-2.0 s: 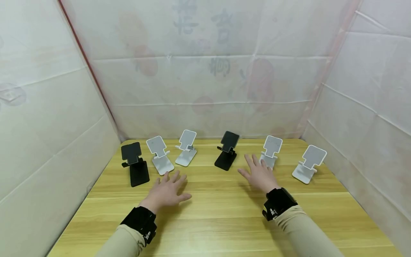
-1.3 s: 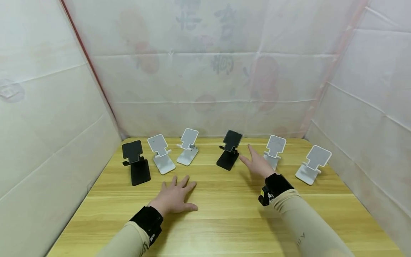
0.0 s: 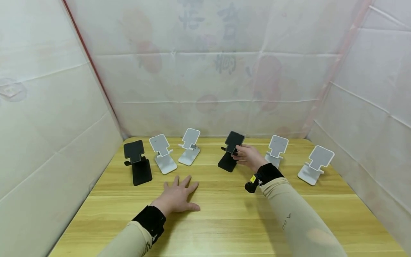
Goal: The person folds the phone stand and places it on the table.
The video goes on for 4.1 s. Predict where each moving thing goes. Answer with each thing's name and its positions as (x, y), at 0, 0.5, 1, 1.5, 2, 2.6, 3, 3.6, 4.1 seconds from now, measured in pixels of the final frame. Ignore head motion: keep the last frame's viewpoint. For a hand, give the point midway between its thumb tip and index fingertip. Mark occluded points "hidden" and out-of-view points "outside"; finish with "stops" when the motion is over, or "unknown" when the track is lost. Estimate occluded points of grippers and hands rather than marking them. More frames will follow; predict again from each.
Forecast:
black phone stand: (231, 151) (232, 157) (234, 157) (229, 155) (220, 155) (215, 158) (214, 158) (217, 159) (219, 159)
right hand: (236, 146) (237, 151) (238, 153) (236, 152) (224, 152) (221, 157) (221, 159) (229, 161) (230, 160)

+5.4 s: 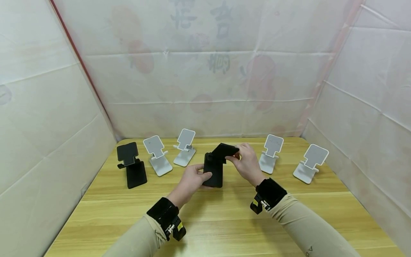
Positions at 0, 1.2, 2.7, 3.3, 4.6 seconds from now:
black phone stand: (216, 163) (211, 164) (207, 169) stops
right hand: (228, 159) (225, 151) (223, 164) (219, 172) (220, 175)

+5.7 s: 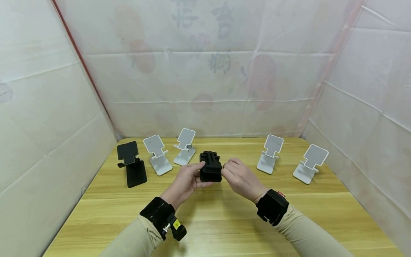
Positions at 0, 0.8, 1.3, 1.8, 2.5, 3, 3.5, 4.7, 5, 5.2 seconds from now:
black phone stand: (211, 166) (210, 166) (210, 165) (212, 166) (216, 170) (226, 175) (249, 187) (257, 205) stops
left hand: (204, 164) (203, 164) (203, 164) (204, 166) (210, 171) (200, 174) (177, 187) (174, 200) unknown
right hand: (223, 174) (218, 171) (218, 171) (219, 177) (222, 176) (234, 181) (256, 194) (263, 213) stops

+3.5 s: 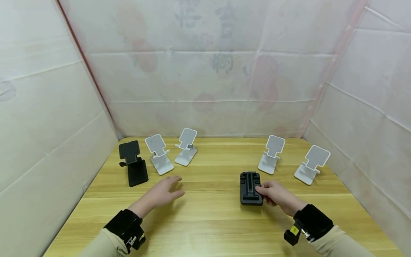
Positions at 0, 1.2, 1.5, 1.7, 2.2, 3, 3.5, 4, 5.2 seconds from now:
black phone stand: (250, 188) (258, 206) stops
left hand: (179, 186) (175, 200) unknown
right hand: (257, 194) (265, 213) (265, 213) (266, 212) (266, 212) (295, 169) (321, 170) (318, 171) (315, 168)

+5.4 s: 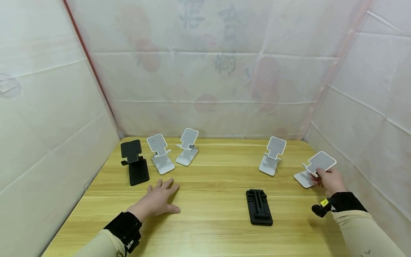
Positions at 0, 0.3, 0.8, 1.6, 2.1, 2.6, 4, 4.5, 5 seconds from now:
white phone stand: (314, 169) (312, 169) (299, 155) (262, 154) (245, 154) (232, 155) (217, 161) stops
right hand: (317, 170) (314, 169) (303, 155) (266, 154) (247, 154) (233, 154) (220, 159) (222, 163) (224, 162)

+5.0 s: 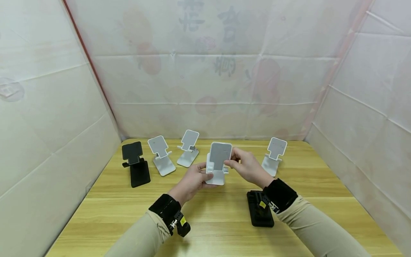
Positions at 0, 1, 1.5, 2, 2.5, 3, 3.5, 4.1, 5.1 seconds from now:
white phone stand: (218, 163) (219, 168) (219, 169) (218, 168) (215, 169) (215, 170) (215, 170) stops

